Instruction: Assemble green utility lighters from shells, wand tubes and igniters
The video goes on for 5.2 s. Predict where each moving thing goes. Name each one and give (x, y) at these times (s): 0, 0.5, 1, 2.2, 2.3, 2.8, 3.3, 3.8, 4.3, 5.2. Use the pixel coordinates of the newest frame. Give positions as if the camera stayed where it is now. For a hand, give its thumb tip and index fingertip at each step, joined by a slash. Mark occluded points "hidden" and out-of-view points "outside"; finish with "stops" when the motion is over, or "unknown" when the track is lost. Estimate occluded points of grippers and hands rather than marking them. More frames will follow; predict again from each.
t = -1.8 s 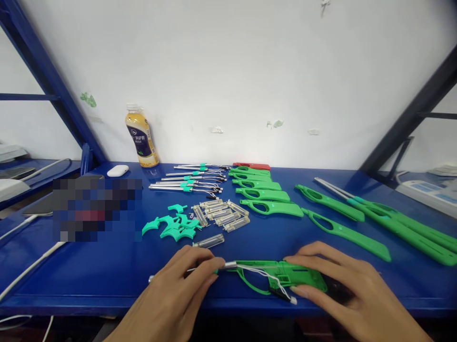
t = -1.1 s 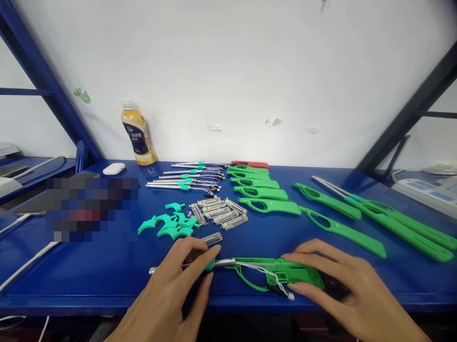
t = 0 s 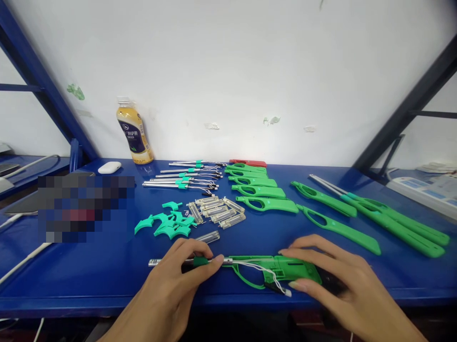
teal plastic trigger: hidden hidden hidden (196, 244) (203, 245) (204, 243) (257, 267) (262, 267) stops
teal plastic trigger: hidden hidden hidden (205, 236) (214, 238) (214, 242) (217, 238) stops
small dark-handled screwdriver: (331, 282) (327, 288) (323, 295) (320, 290) (320, 290) (320, 290) (321, 289) (318, 284) (319, 287) (317, 290)
left hand: (196, 265)/(227, 261) (202, 269)/(223, 256) (203, 268)/(228, 253) (178, 252)/(189, 234) (183, 249)/(196, 236) (190, 245)/(194, 238) (228, 269)/(250, 256) (236, 267)/(254, 259) (223, 257)/(254, 256) (244, 256)/(249, 262)
right hand: (293, 277)/(284, 257) (296, 283)/(279, 275) (286, 274)/(276, 272) (284, 270)/(274, 269) (283, 270)/(274, 269) stops

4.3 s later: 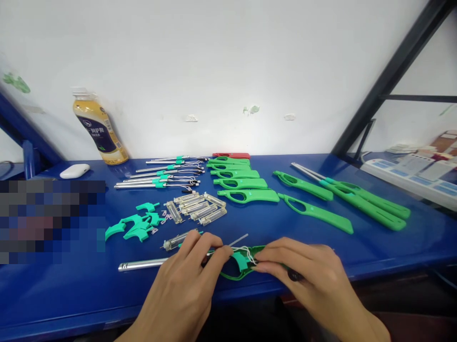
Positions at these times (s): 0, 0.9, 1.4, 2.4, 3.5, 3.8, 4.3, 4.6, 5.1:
metal wand tube with teal collar and wired igniter: (168, 261) (168, 261) (168, 261) (175, 252) (173, 260) stops
small dark-handled screwdriver: (293, 275) (292, 278) (292, 277) (291, 280) (288, 286) (288, 285) (292, 281) (287, 281) (288, 280)
left hand: (200, 257)/(232, 252) (218, 254)/(227, 259) (211, 251)/(227, 252) (230, 263)/(235, 255) (226, 278)/(235, 271) (226, 272)/(234, 264) (227, 268)/(234, 254) stops

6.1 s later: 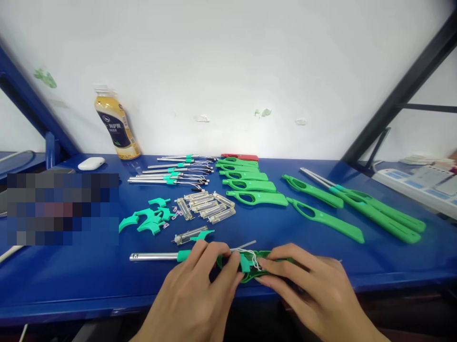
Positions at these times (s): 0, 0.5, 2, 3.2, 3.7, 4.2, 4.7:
clear plastic fuel tank: hidden hidden (225, 202) (222, 198) (217, 199) stops
left hand: (229, 274)/(239, 256) (173, 221)/(181, 217) (168, 210)/(171, 216) (183, 201)/(180, 208) (202, 196)/(204, 198) (203, 194)/(206, 195) (202, 191)/(204, 190)
right hand: (266, 274)/(260, 269) (266, 275)/(260, 270) (240, 199)/(226, 200) (231, 194)/(223, 194) (227, 200)/(221, 196) (223, 200)/(221, 197) (223, 200)/(220, 198)

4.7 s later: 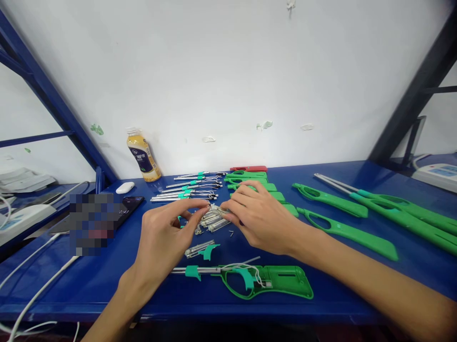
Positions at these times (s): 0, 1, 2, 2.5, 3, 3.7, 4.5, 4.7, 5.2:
clear plastic fuel tank: (220, 212) (219, 210) (209, 213) (222, 204) (228, 195) (282, 259) (278, 259) (278, 260) (280, 263)
small dark-handled screwdriver: hidden hidden hidden (286, 200) (300, 233) (325, 289) (317, 288) (318, 289) (319, 294)
left hand: (205, 208)/(207, 207) (198, 206)/(206, 210) (188, 203)/(198, 209) (204, 205)/(211, 202) (213, 213)/(219, 201) (251, 257)/(260, 256) (253, 253)/(262, 266) (254, 255)/(263, 266) (254, 256)/(264, 272)
right hand: (225, 215)/(225, 212) (222, 217)/(220, 211) (209, 224)/(208, 215) (231, 204)/(219, 200) (243, 194)/(225, 192) (323, 275)/(277, 249) (308, 266)/(269, 249) (309, 267)/(270, 249) (304, 270)/(269, 253)

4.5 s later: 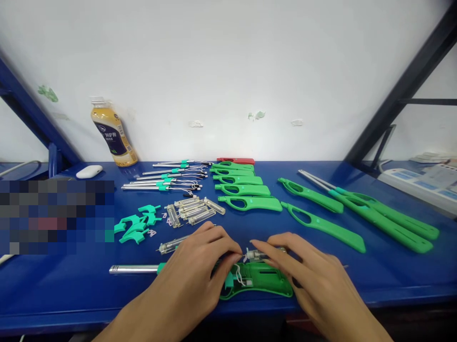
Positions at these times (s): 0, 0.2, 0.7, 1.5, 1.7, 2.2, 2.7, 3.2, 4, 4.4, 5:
clear plastic fuel tank: (260, 255) (260, 255) (261, 258) (263, 257) (263, 257) (263, 260) (262, 265) (262, 266) stops
small dark-handled screwdriver: (296, 283) (297, 284) (299, 289) (305, 291) stops
left hand: (235, 248)/(244, 262) (236, 251)/(245, 263) (236, 252)/(245, 268) (226, 258)/(243, 268) (223, 260)/(242, 269) (228, 256)/(242, 249) (229, 284)/(235, 280) (232, 283)/(237, 277) (230, 279)/(241, 286) (230, 280)/(244, 283) (230, 284)/(241, 282)
right hand: (289, 260)/(252, 244) (289, 261)/(253, 244) (285, 264)/(252, 249) (293, 269)/(256, 249) (293, 269)/(255, 250) (289, 266)/(257, 246) (282, 266)/(261, 260) (286, 266)/(260, 261) (290, 272)/(256, 262) (280, 269)/(256, 262) (282, 269)/(271, 275)

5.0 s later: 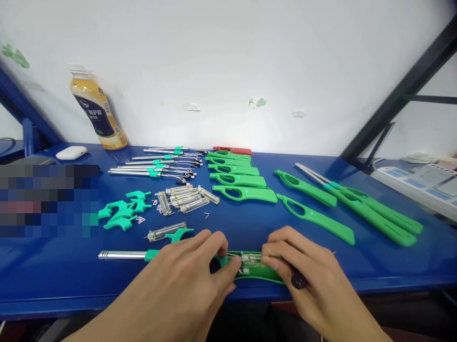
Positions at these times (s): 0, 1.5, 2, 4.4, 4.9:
green lighter shell base half: (253, 269) (254, 266) (250, 267) (242, 276) (241, 276)
metal wand tube with teal collar and wired igniter: (151, 256) (152, 256) (103, 257) hidden hidden
green lighter shell cover half: (318, 218) (322, 220) (325, 224) (247, 262) (246, 261)
small dark-handled screwdriver: (298, 280) (364, 245) (390, 263) hidden hidden
left hand: (220, 272)/(231, 270) (230, 272)/(236, 267) (199, 245)/(222, 248) unknown
right hand: (273, 258)/(262, 265) (324, 229)/(325, 216) (344, 246)/(331, 222) (271, 275)/(253, 250) (269, 273)/(248, 251)

